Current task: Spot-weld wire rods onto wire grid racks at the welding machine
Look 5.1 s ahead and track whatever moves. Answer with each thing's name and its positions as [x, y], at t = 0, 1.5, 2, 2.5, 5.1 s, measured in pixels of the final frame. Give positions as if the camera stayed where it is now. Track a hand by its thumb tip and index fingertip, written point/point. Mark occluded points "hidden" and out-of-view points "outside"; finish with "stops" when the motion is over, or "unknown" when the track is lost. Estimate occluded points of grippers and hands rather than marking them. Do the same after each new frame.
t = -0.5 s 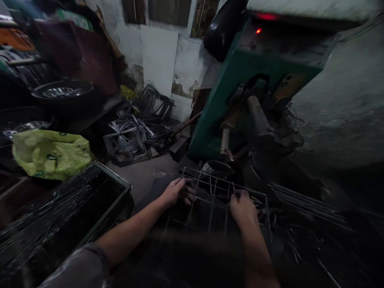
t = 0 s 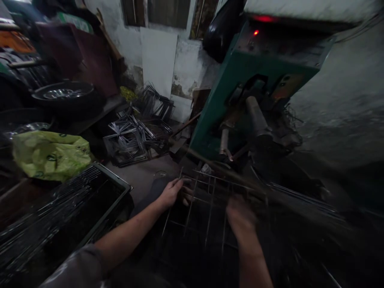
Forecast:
wire grid rack: [213, 220] [217, 200] [218, 197] [218, 198] hidden
left hand: [183, 180]/[190, 180] [188, 164]/[192, 166] stops
right hand: [231, 197]/[230, 200] [231, 175]/[230, 175] [232, 172]/[230, 173] [233, 172]/[231, 173] outside

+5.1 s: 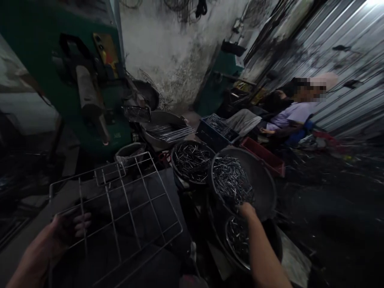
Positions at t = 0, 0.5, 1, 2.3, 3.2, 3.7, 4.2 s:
wire grid rack: hidden [126, 216] [127, 195] [117, 207] [115, 200] [119, 180] [121, 176]
small bent wire bracket: hidden [114, 174] [116, 174] [97, 178] [98, 167] [99, 161] [101, 157]

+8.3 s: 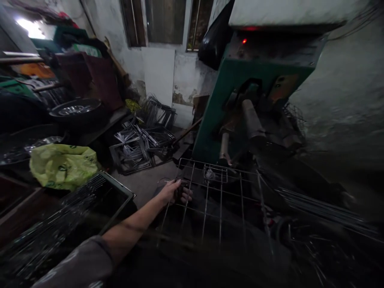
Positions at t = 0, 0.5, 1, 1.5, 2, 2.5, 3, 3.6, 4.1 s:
wire grid rack: [219, 210] [220, 213] [219, 216] [222, 215] [228, 203] [230, 193] [230, 191] [230, 164] [230, 164]
small bent wire bracket: [216, 174] [217, 176] [217, 177] [222, 172] [228, 166] hidden hidden [222, 135] [225, 135]
straight wire rod: hidden hidden [216, 205] [218, 211] [226, 199] [228, 190] [229, 187] [230, 169] [230, 172]
left hand: [181, 180]/[186, 183] [184, 181]/[188, 184] [184, 181]/[188, 185] [185, 180]/[191, 183] [193, 169]/[198, 172] [198, 163]/[202, 166] [198, 162]/[203, 166] [195, 146]/[201, 148] [196, 144]/[203, 145]

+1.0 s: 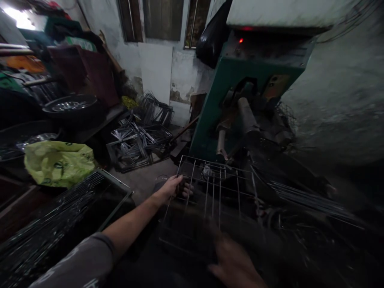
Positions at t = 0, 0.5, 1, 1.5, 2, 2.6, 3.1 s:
wire grid rack: [217, 206] [220, 205] [225, 195] [228, 185] [227, 183] [228, 159] [227, 159]
small bent wire bracket: [215, 171] [220, 166] [225, 160] hidden hidden [221, 131] [223, 131]
straight wire rod: [214, 197] [215, 203] [223, 191] [226, 183] [227, 180] [227, 163] [227, 165]
left hand: [184, 175]/[188, 179] [185, 174]/[190, 177] [192, 164]/[197, 166] [197, 158]/[201, 161] [197, 157]/[202, 160] [194, 142]/[200, 144] [195, 139]/[202, 141]
right hand: [220, 265]/[205, 227] [222, 265]/[208, 233] [227, 249]/[216, 218] [229, 234]/[221, 208] [229, 233]/[221, 208] [242, 195]/[238, 179] [243, 195]/[243, 187]

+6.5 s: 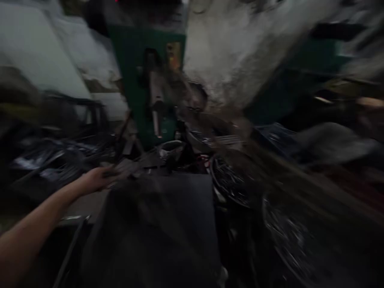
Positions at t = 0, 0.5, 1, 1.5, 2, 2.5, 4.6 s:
wire grid rack: hidden [147, 159] [154, 161] [145, 158] [141, 156] [141, 154] hidden

